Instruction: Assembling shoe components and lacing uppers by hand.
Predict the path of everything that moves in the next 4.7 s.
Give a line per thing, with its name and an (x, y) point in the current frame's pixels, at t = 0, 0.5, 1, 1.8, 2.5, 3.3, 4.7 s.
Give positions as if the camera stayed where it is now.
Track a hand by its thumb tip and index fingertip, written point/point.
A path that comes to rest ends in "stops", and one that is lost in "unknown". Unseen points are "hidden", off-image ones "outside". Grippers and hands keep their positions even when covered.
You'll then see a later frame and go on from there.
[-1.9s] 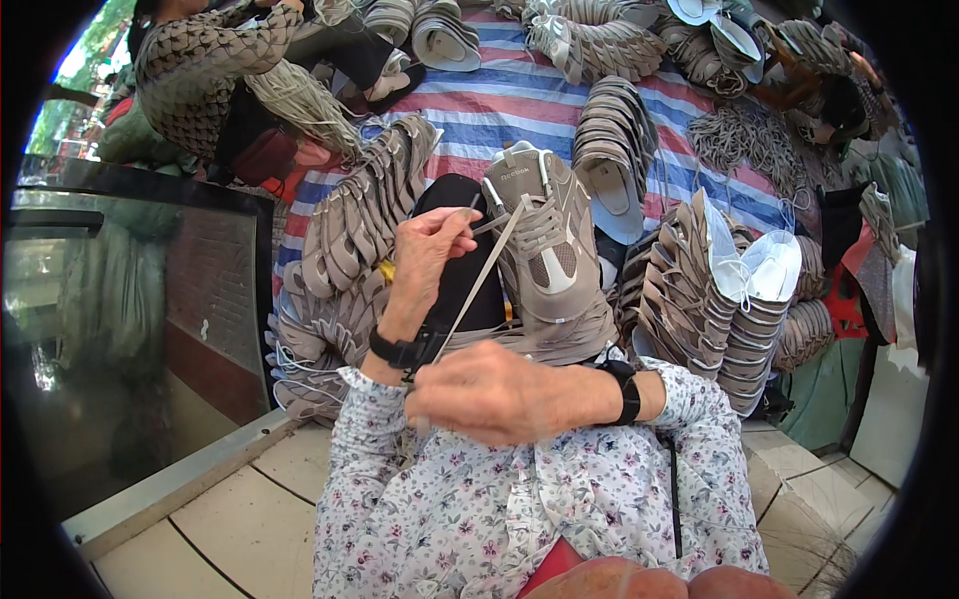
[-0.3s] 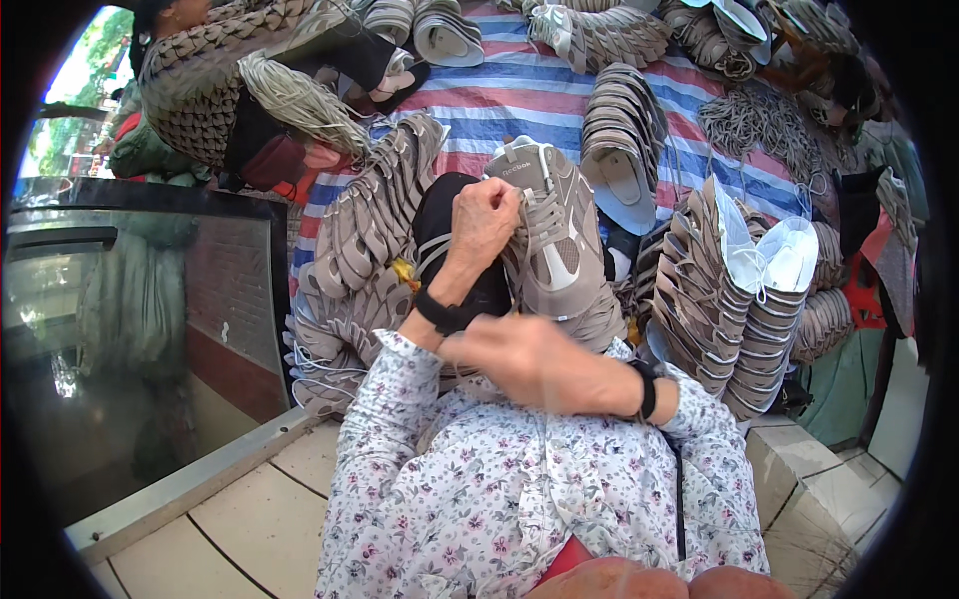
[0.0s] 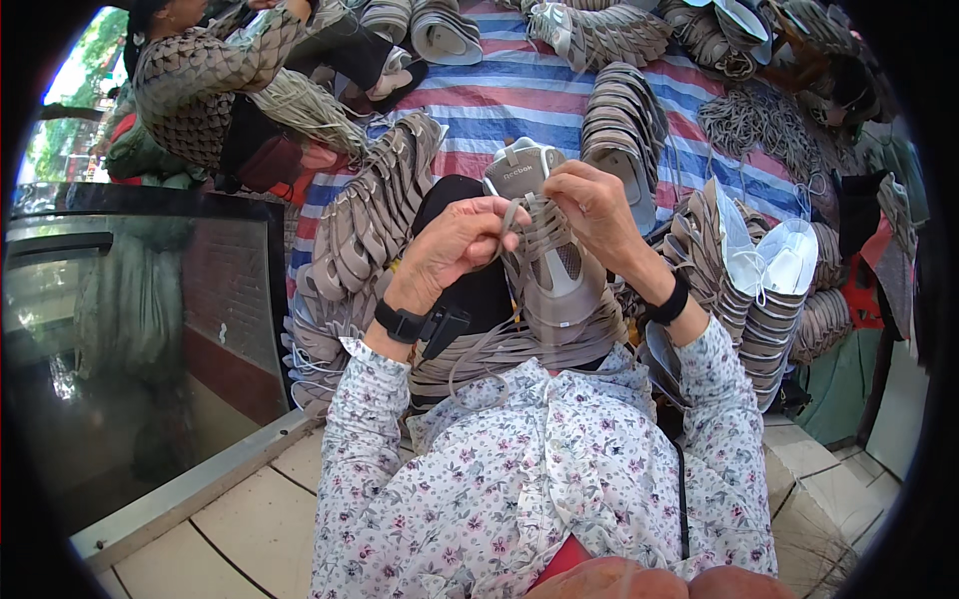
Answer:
left hand: (502, 220)/(522, 220) (515, 214)/(509, 212) (496, 207)/(490, 211) (249, 239)/(251, 248) (495, 207)/(489, 199) (489, 199)/(478, 210) (487, 209)/(486, 218)
right hand: (556, 195)/(550, 188) (545, 200)/(541, 192) (573, 179)/(561, 171) (846, 193)/(844, 186) (554, 191)/(553, 188) (561, 171)/(563, 168) (550, 189)/(558, 194)

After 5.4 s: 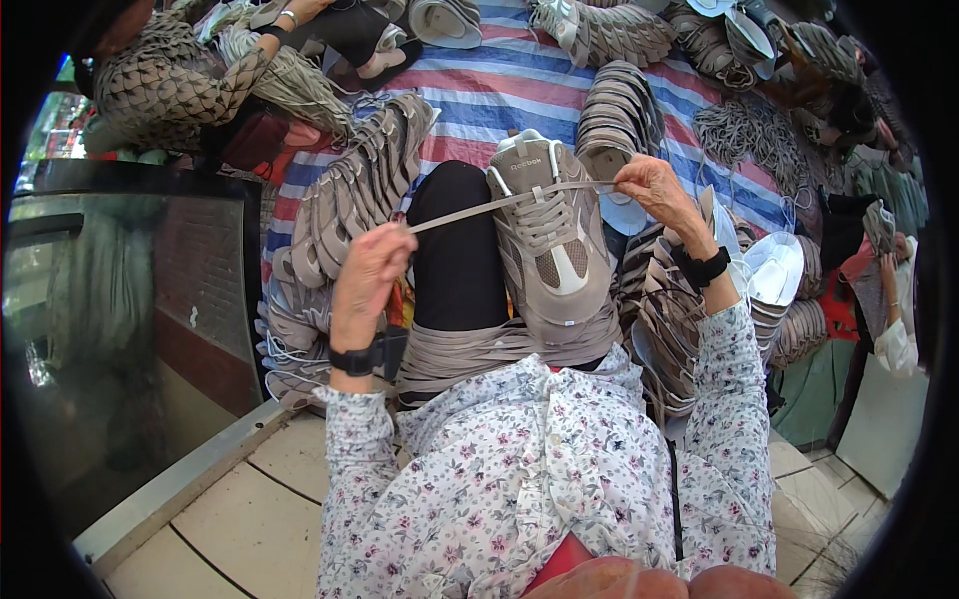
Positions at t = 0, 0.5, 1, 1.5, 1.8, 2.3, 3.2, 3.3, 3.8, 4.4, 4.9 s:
flat taupe shoelace: (536, 199) (537, 195) (537, 206) (534, 191) (538, 198) (542, 203) (537, 208) (538, 211) (547, 227) (543, 208) (543, 201)
left hand: (403, 232)/(409, 247) (225, 308)/(232, 310) (145, 373)/(141, 355) (472, 178)/(478, 184) (493, 200)/(490, 205) (498, 208)/(493, 211) (507, 202)/(493, 208) (509, 198)/(495, 202) (503, 209)/(502, 219) (517, 211)/(507, 200) (527, 205)/(518, 202)
right hand: (621, 184)/(616, 181) (708, 169)/(702, 164) (813, 222)/(808, 215) (785, 295)/(782, 293) (760, 268)/(759, 263) (638, 203)/(633, 196) (568, 177)/(566, 172) (560, 176)/(561, 172) (535, 201)/(524, 193) (558, 146)/(557, 142) (595, 114)/(588, 119)

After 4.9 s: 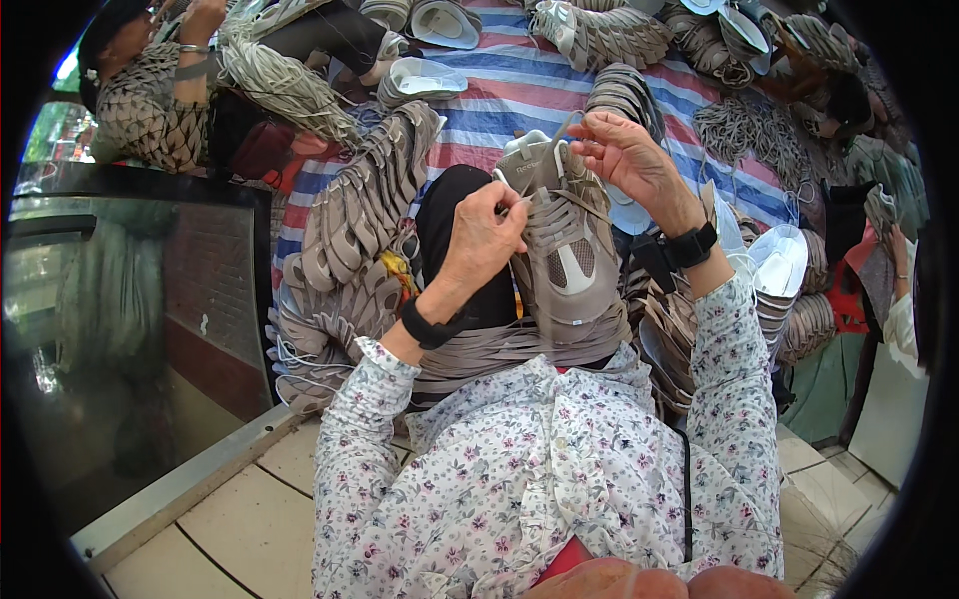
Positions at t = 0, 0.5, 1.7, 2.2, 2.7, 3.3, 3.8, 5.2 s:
taupe sneaker upper: (562, 235) (556, 236) (554, 237) (550, 241) (552, 240) (560, 240) (562, 239) (541, 238)
flat taupe shoelace: (545, 199) (542, 204) (544, 218) (538, 222) (535, 195) (532, 190) (509, 193) (457, 155)
left hand: (530, 204)/(521, 202) (506, 208)/(505, 204) (548, 177)/(556, 167) (539, 182)/(538, 180) (491, 177)/(489, 182) (281, 233)/(283, 229) (196, 275)/(197, 272) (115, 314)/(85, 286)
right hand: (592, 112)/(586, 118) (655, 72)/(645, 76) (573, 187)/(572, 184) (561, 206)/(565, 195) (566, 184)/(570, 181) (596, 178)/(599, 198) (556, 209)/(541, 200) (524, 173)/(528, 167)

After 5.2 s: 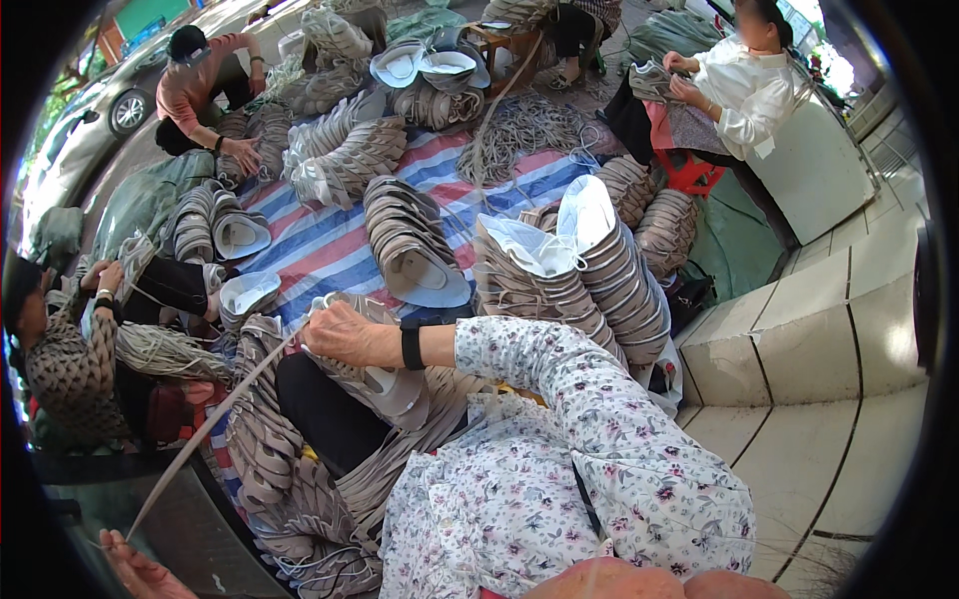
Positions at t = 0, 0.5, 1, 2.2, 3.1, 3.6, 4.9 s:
flat taupe shoelace: (258, 368) (302, 401) (354, 359) (354, 352) (356, 352) (353, 355) (349, 343)
left hand: (129, 559)/(102, 543) outside (307, 375)/(321, 385) (319, 367)/(326, 374) (322, 366)/(327, 371) (322, 365)/(327, 369) (320, 367)/(322, 361)
right hand: (327, 339)/(326, 332) (325, 359)/(326, 355) (451, 255)/(441, 259) (355, 306)/(362, 309) (357, 304)/(361, 301) (346, 311)/(349, 307) (346, 193)/(342, 194)

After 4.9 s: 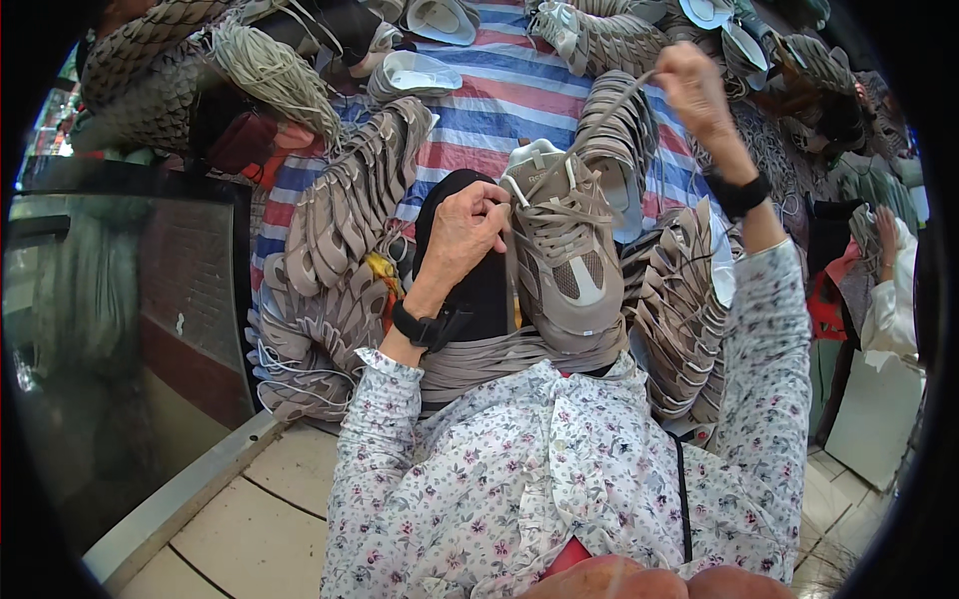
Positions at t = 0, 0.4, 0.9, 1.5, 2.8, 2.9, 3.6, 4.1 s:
flat taupe shoelace: (556, 208) (563, 198) (563, 198) (555, 201) (555, 198) (551, 198) (548, 228) (542, 227)
left hand: (508, 206)/(510, 201) (562, 223)/(541, 203) (544, 201)/(536, 196) (523, 202)/(519, 191) (524, 190)/(532, 191) (525, 190)/(534, 189) (557, 185)/(560, 177) (550, 175)/(543, 173)
right hand: (657, 84)/(655, 82) (706, 101)/(703, 101) (708, 93)/(693, 92) (728, 85)/(724, 91) (757, 52)/(748, 49) (744, 53)/(735, 48) (574, 190)/(573, 190) (560, 213)/(562, 201)

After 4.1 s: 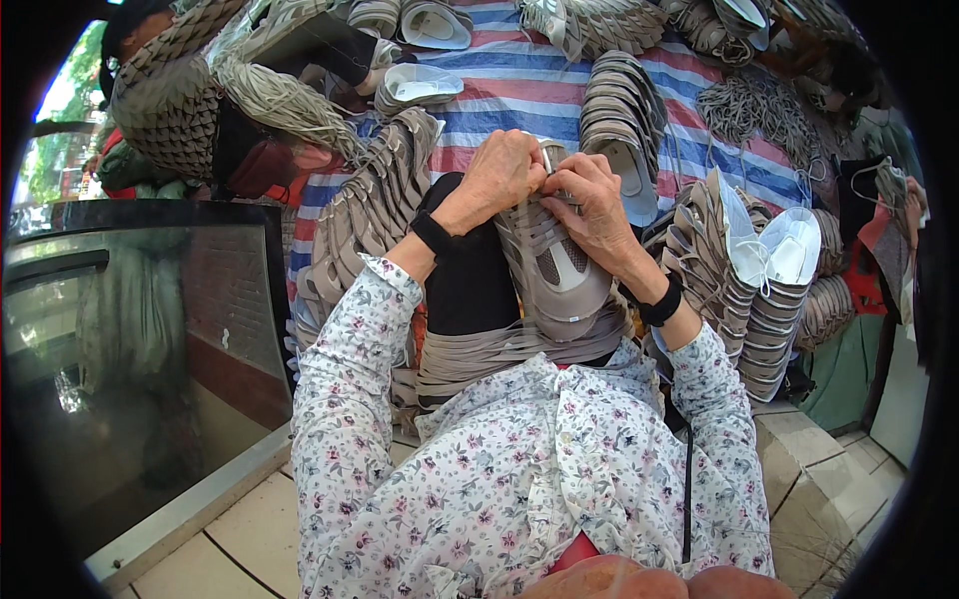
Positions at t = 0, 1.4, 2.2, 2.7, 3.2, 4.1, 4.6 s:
taupe sneaker upper: (554, 243) (555, 235) (559, 237) (555, 236) (531, 238) (554, 230) (559, 229)
flat taupe shoelace: (536, 217) (522, 181) (492, 152) (493, 168) (502, 192) (546, 193) (544, 197)
left hand: (539, 164)/(535, 163) (291, 244)/(292, 242) (244, 176)/(246, 177) (258, 212)/(263, 208) (218, 226)/(231, 178) (487, 194)/(492, 204) (492, 193)/(489, 207)
right hand: (551, 201)/(551, 189) (561, 169)/(563, 174) (556, 172)/(544, 165) (526, 170)/(525, 163) (689, 79)/(669, 64) (731, 150)/(727, 149) (629, 151)/(627, 155)

